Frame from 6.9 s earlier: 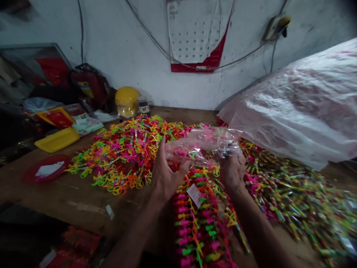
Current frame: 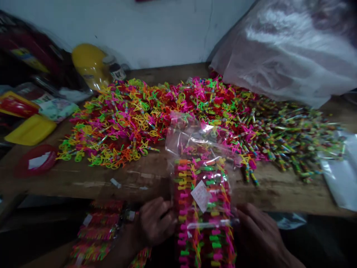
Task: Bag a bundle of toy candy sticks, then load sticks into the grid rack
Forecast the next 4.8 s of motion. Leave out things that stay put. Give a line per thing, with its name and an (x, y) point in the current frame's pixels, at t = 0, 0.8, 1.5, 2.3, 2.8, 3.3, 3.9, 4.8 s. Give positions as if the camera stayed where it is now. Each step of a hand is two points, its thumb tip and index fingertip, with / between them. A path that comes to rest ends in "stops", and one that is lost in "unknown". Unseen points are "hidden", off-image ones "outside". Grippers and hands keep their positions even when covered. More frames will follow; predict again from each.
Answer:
clear plastic bag: (202, 175) (204, 194) (193, 165) (205, 168) (197, 164) (197, 163) (202, 168) (197, 168)
bundle of colorful toy candy sticks: (204, 212) (204, 209) (193, 170) (202, 171) (196, 168) (199, 169) (200, 169) (195, 170)
small white paper label: (201, 195) (202, 197) (187, 155) (193, 160) (191, 156) (188, 154) (192, 155) (186, 154)
left hand: (172, 217)/(174, 217) (177, 263)/(170, 267) (184, 218)/(182, 221) (218, 216)/(224, 202) (223, 202)/(239, 185) (223, 191)/(228, 172) (206, 210)/(217, 188) (198, 221)/(209, 209)
right hand: (238, 218)/(233, 215) outside (237, 193)/(237, 190) (243, 205)/(254, 185) (228, 191)/(222, 188) (233, 192)/(228, 187) (228, 236)/(228, 244) (197, 215)/(188, 214)

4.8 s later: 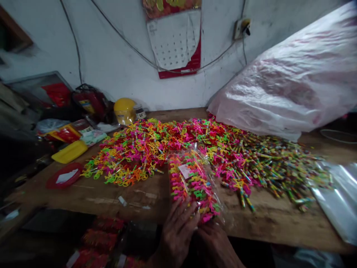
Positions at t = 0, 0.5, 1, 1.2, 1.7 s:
clear plastic bag: (194, 184) (187, 191) (187, 188) (188, 193) (192, 189)
bundle of colorful toy candy sticks: (192, 186) (186, 191) (186, 186) (187, 183) (191, 177)
left hand: (192, 228)/(201, 216) (207, 256)/(218, 247) outside/(209, 249) (172, 214)/(167, 203) (210, 197)/(211, 175)

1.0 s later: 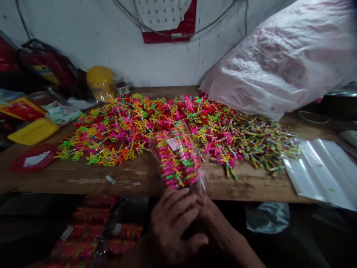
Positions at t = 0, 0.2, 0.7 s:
bundle of colorful toy candy sticks: (177, 160) (178, 158) (182, 153)
left hand: (204, 231)/(199, 211) (164, 186)/(158, 177) (200, 169)/(202, 150)
right hand: (200, 219)/(187, 216) (221, 204)/(215, 195) (214, 179)/(210, 185)

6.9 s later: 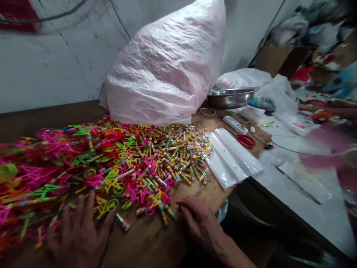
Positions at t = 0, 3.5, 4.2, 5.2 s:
right hand: (183, 207)/(174, 203) outside/(202, 245) (88, 247)/(92, 244) (13, 244)/(36, 240)

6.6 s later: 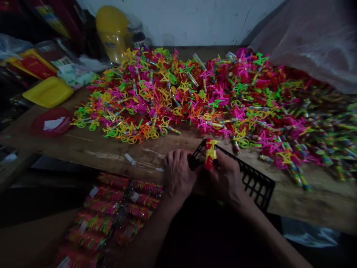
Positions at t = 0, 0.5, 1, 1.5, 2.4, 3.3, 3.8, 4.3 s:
black plastic grid rack: (237, 175) (230, 171) stops
candy stick with yellow toy: (210, 154) (197, 157) (197, 156) (193, 155) (190, 156) (197, 149) (191, 157) (191, 157)
left hand: (200, 162)/(192, 157) (193, 162)/(190, 158) (199, 155)/(198, 147) (196, 155)/(196, 146) (195, 157)/(194, 145) (206, 149)/(204, 138) (181, 137)/(181, 125) (175, 127)/(179, 123)
right hand: (207, 159)/(203, 158) (198, 160)/(197, 164) (201, 161)/(197, 162) (214, 130)/(214, 130) (208, 143)/(205, 144) (208, 143)/(206, 147) (223, 128)/(217, 129) (210, 115)/(205, 114)

